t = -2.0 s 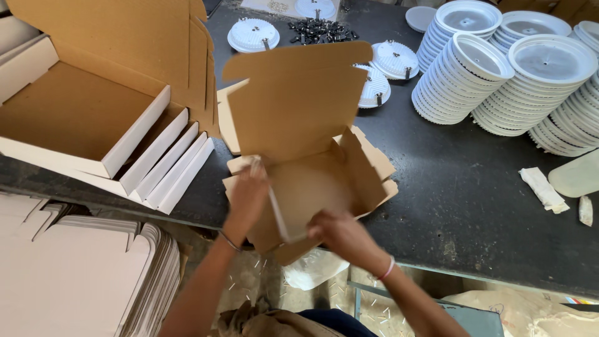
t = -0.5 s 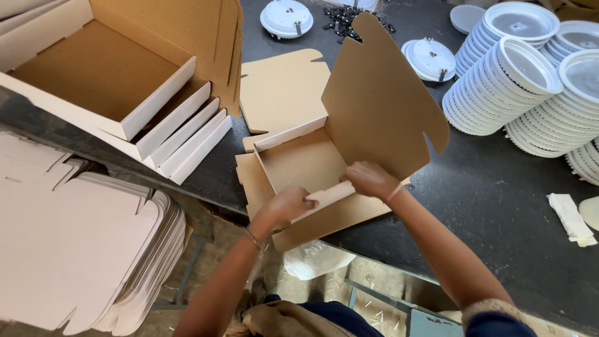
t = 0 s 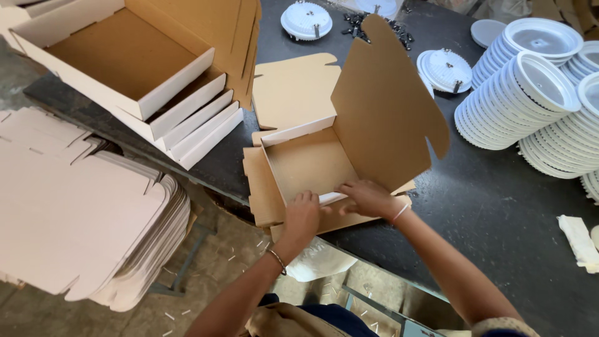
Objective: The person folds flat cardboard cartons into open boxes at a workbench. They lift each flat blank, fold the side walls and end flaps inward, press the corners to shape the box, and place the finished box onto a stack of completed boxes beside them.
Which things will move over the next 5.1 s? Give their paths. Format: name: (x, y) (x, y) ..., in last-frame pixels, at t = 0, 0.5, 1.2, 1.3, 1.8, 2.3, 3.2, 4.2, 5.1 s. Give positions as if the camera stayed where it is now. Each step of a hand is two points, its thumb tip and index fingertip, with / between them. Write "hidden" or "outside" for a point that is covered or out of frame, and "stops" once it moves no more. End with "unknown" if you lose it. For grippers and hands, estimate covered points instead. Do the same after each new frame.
brown and white cardboard box: (332, 154) (333, 155) outside outside (137, 1) stops
brown and white cardboard carton: (304, 164) (304, 164) (324, 157) stops
stack of flat brown cardboard blanks: (314, 170) (314, 170) (326, 163) (327, 162) (322, 163) stops
left hand: (327, 205)/(315, 200) (323, 203)/(313, 199) (178, 117)/(178, 91) (150, 69)/(151, 48) (234, 160)/(221, 141) (259, 219)/(247, 203) (251, 192)/(251, 183) (319, 186)/(310, 168) (302, 151)/(298, 136)
right hand: (341, 212)/(337, 191) (328, 201)/(337, 190) (318, 234)/(318, 223) (319, 235)/(317, 226) (390, 194)/(389, 190) (359, 206)/(371, 219) (406, 185)/(398, 183) (351, 174)/(347, 176) (344, 152)/(353, 140)

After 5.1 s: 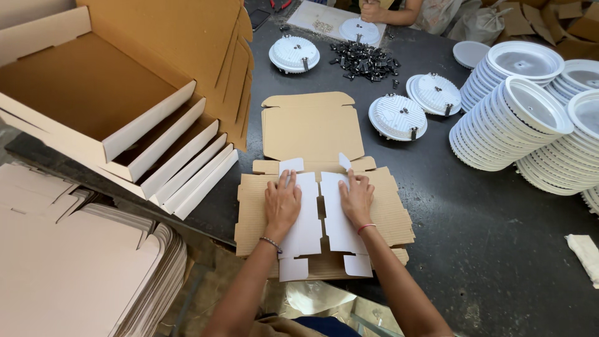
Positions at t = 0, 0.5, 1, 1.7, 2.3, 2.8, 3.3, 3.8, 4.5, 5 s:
brown and white cardboard carton: (318, 192) (319, 193) (318, 200) (319, 196) (318, 193) (319, 189) (322, 183) (327, 186) (323, 186) (350, 193)
left hand: (298, 186)/(293, 170) (303, 164)/(298, 167) (251, 180)/(257, 174) (302, 282)/(304, 258) (291, 255)/(285, 231) (265, 137)/(280, 141) (279, 145)/(286, 151) (293, 172)/(281, 159) (287, 185)/(274, 171) (322, 237)/(309, 237)
right hand: (341, 183)/(349, 170) (337, 165)/(340, 170) (393, 179)/(379, 179) (345, 285)/(353, 268) (339, 258)/(328, 251) (340, 249)/(334, 245) (343, 252)/(334, 246) (320, 255)/(299, 236) (306, 248)/(315, 230) (378, 259)/(369, 244)

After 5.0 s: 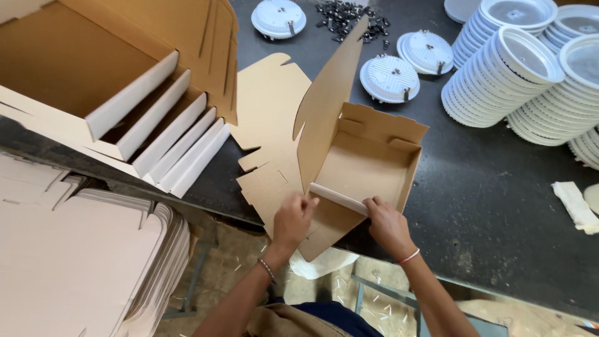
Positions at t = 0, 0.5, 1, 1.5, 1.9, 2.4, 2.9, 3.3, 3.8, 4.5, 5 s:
brown and white cardboard carton: (344, 159) (350, 162) (338, 159) (344, 155) (336, 155) (335, 152) (333, 151) (334, 154) (335, 149) (117, 28) outside
brown cardboard carton blank: (299, 164) (299, 164) (299, 164) (299, 164) (299, 164) (299, 164) (299, 164) (299, 164) (299, 164) (323, 169) (319, 161)
stack of flat brown cardboard blanks: (299, 167) (299, 167) (299, 167) (299, 167) (299, 167) (299, 167) (299, 167) (299, 167) (299, 167) (324, 174) (319, 166)
left hand: (320, 203)/(308, 205) (358, 206)/(342, 197) (302, 181)/(306, 179) (283, 193)/(284, 192) (328, 212)/(315, 199) (323, 202)/(314, 198) (327, 200)/(323, 195) (334, 202)/(320, 201) (318, 205)/(316, 203) (156, 165)/(152, 138) (94, 28)/(97, 8)
right hand: (376, 220)/(366, 207) (360, 211)/(365, 208) (331, 227)/(330, 223) (381, 193)/(377, 187) (374, 193)/(361, 187) (364, 180)/(350, 181) (350, 189)/(341, 182) (338, 200)/(342, 189) (341, 198)/(341, 194) (317, 244)/(309, 239) (339, 228)/(336, 227)

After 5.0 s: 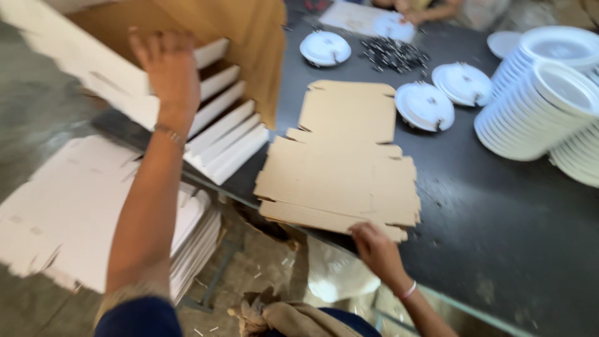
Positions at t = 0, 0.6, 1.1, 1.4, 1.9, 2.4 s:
brown and white cardboard carton: (164, 23) (177, 40) stops
left hand: (185, 45)/(189, 32) (266, 185)/(254, 170) (271, 190)/(262, 182) (268, 188)/(261, 184) (271, 200)/(256, 192) (301, 211)/(299, 215)
right hand: (355, 236)/(352, 235) (365, 219)/(378, 232) (413, 214)/(428, 209) (421, 200)/(431, 194) (428, 214)/(426, 207) (395, 221)/(399, 209)

